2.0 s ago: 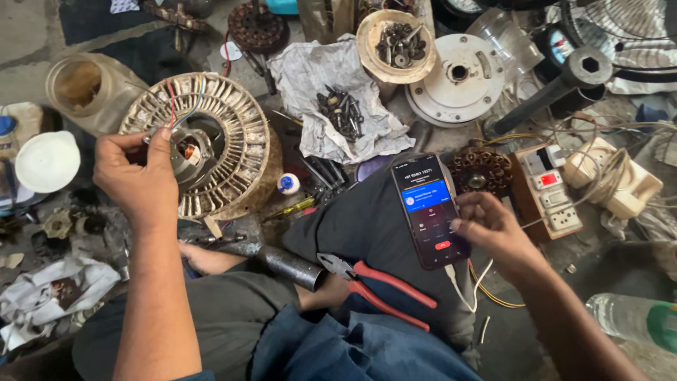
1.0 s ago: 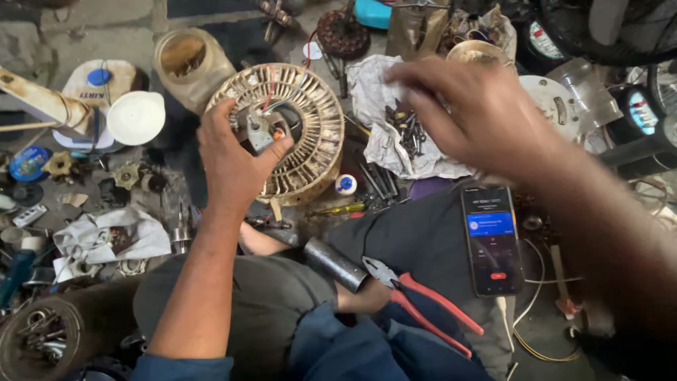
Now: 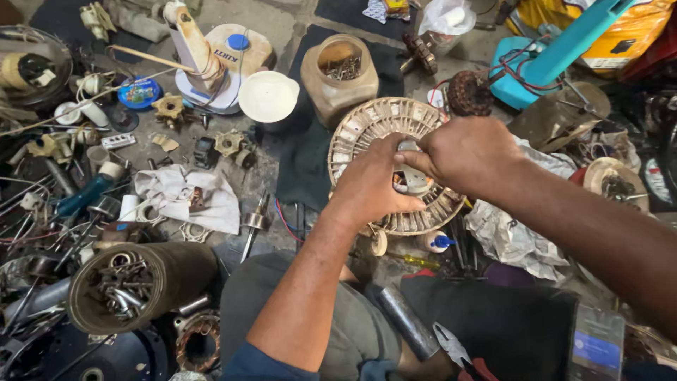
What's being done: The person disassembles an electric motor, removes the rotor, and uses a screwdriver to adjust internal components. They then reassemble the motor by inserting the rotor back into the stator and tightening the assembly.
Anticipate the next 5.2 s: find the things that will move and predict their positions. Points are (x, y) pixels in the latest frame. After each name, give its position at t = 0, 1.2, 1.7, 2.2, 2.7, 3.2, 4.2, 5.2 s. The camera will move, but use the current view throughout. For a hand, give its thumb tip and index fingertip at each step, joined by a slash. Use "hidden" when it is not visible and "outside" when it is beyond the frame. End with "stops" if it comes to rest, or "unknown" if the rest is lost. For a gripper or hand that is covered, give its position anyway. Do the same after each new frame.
left hand: (419, 206)/(401, 135) (423, 207)/(405, 136) (426, 209)/(404, 139) (446, 229)/(437, 196) (439, 270)/(436, 272) (444, 276)/(442, 273) (510, 301)/(520, 289) (427, 209)/(430, 157)
right hand: (405, 162)/(433, 162) (438, 166)/(432, 159) (427, 173)/(430, 165) (559, 236)/(566, 211) outside (673, 343)/outside (545, 293)/(549, 283) (471, 374)/(469, 359)

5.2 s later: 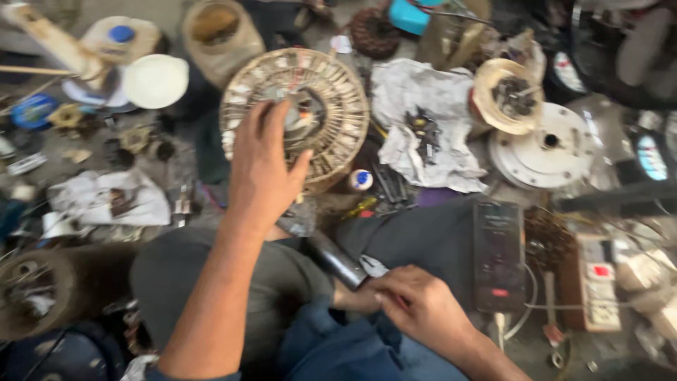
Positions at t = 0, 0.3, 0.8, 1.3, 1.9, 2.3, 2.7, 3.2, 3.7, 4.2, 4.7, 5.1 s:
small electric motor with wires: (291, 116) (302, 112) (302, 115) (298, 117) (201, 75) (230, 87) (244, 85) (247, 87) (253, 86) (262, 91) (274, 91) (309, 110)
yellow-handled screwdriver: (360, 207) (360, 207) (360, 207) (346, 211) (322, 217) (368, 121) (269, 89) (262, 94) (288, 92) (288, 93) (419, 119) (435, 147)
left hand: (307, 153)/(283, 99) (308, 136)/(279, 85) (313, 149)/(273, 85) (313, 153)/(276, 86) (203, 99)/(191, 64) (183, 84)/(231, 66) (203, 78)/(245, 65) (208, 81)/(247, 64) (217, 80)/(260, 68) (229, 83)/(263, 69) (308, 110)/(248, 48) (322, 144)/(292, 70)
right hand: (384, 298)/(380, 286) (509, 259)/(509, 246) (400, 251)/(396, 240) (356, 223)/(355, 223) (337, 228)/(331, 217) (358, 135)/(370, 109) (269, 103)/(271, 77) (263, 106)/(264, 80) (292, 102)/(297, 87) (297, 99)/(299, 84) (419, 131)/(427, 111) (433, 152)/(442, 132)

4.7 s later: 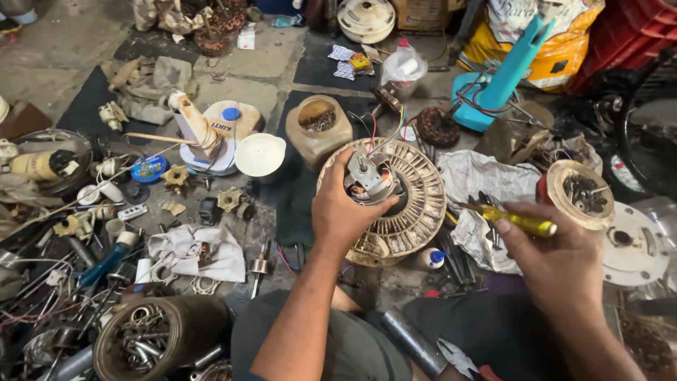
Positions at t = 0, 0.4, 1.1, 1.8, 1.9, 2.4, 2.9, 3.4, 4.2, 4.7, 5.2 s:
small electric motor with wires: (367, 180) (389, 196) (391, 198) (392, 198) (391, 196) (391, 197) (392, 194) (390, 194) stops
yellow-handled screwdriver: (501, 216) (517, 241) (446, 195) (447, 189) (444, 183) (429, 186) (429, 176) (422, 190) (423, 188) (427, 194) (437, 197)
left hand: (396, 199)/(352, 145) (398, 227)/(379, 162) (390, 235)/(389, 164) (391, 234)/(390, 163) (391, 233)/(392, 164) (393, 232)/(389, 164) (392, 229)/(390, 164) (392, 228)/(391, 161) (391, 229)/(383, 159) (378, 220)/(363, 173) (378, 221)/(366, 173)
right hand: (504, 227)/(509, 210) (514, 247)/(521, 228) (442, 205)/(451, 168) (435, 199)/(446, 164) (432, 193)/(437, 162) (438, 159)/(419, 157) (415, 178)/(429, 174) (419, 190)/(428, 180) (422, 195)/(407, 184) (422, 195)/(419, 181) (418, 195)/(413, 188)

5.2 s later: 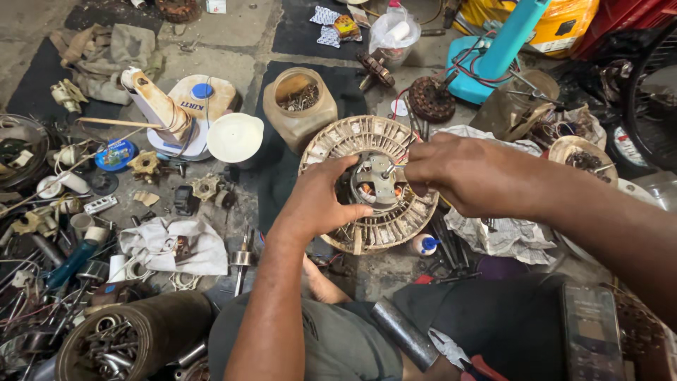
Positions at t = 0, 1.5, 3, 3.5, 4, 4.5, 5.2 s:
small electric motor with wires: (377, 181) (376, 182) (378, 181) (376, 182) (377, 185) (370, 182) (357, 177)
yellow-handled screwdriver: (436, 195) (427, 179) (374, 142) (371, 137) (415, 112) hidden hidden
left hand: (368, 214)/(354, 158) (367, 215)/(350, 159) (370, 216)/(353, 161) (368, 215)/(351, 159) (348, 169)/(352, 161) (344, 164)/(349, 151) (335, 160)/(338, 152)
right hand: (414, 190)/(408, 181) (430, 185)/(415, 166) (373, 136)/(368, 118) (366, 146)/(358, 123) (404, 118)/(397, 67) (667, 334)/(663, 333) (614, 377)/outside

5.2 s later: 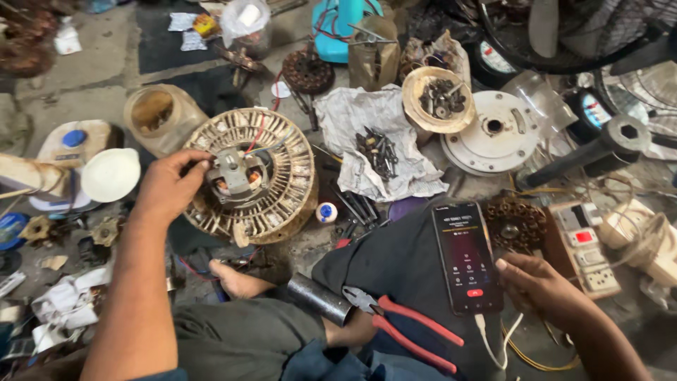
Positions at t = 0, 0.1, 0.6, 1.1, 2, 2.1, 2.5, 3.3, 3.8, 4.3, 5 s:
left hand: (206, 167)/(208, 159) (207, 169)/(206, 161) (209, 169)/(211, 161) (211, 168)/(208, 163) (210, 161)/(213, 154) (211, 163)/(213, 155) (218, 165)/(222, 159) (216, 164)/(217, 154) (225, 168)/(225, 162) stops
right hand: (502, 266)/(501, 282) (496, 267)/(503, 288) (542, 216)/(535, 215) (261, 195)/(269, 186) (269, 186)/(270, 180) (266, 186)/(271, 175) (463, 183)/(458, 168) (475, 221)/(476, 207) (269, 188)/(281, 180) (277, 191)/(286, 183) (274, 190)/(276, 179)

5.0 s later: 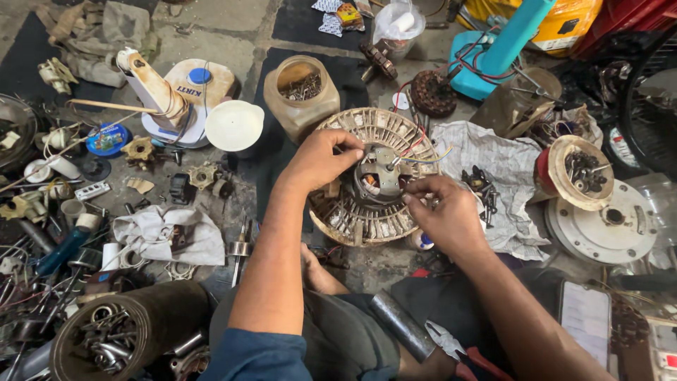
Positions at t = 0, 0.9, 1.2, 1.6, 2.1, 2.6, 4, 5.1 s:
left hand: (360, 156)/(360, 150) (362, 154)/(359, 148) (360, 154)/(359, 148) (362, 154)/(364, 146) (363, 153)/(360, 149) (343, 154)/(350, 126) (342, 153)/(352, 127) (340, 158)/(354, 133)
right hand: (407, 199)/(411, 188) (405, 197)/(414, 190) (406, 199)/(415, 195) (405, 198)/(413, 192) (427, 177)/(429, 172) (359, 143)/(364, 135) (353, 153)/(355, 140) (364, 144)/(368, 137)

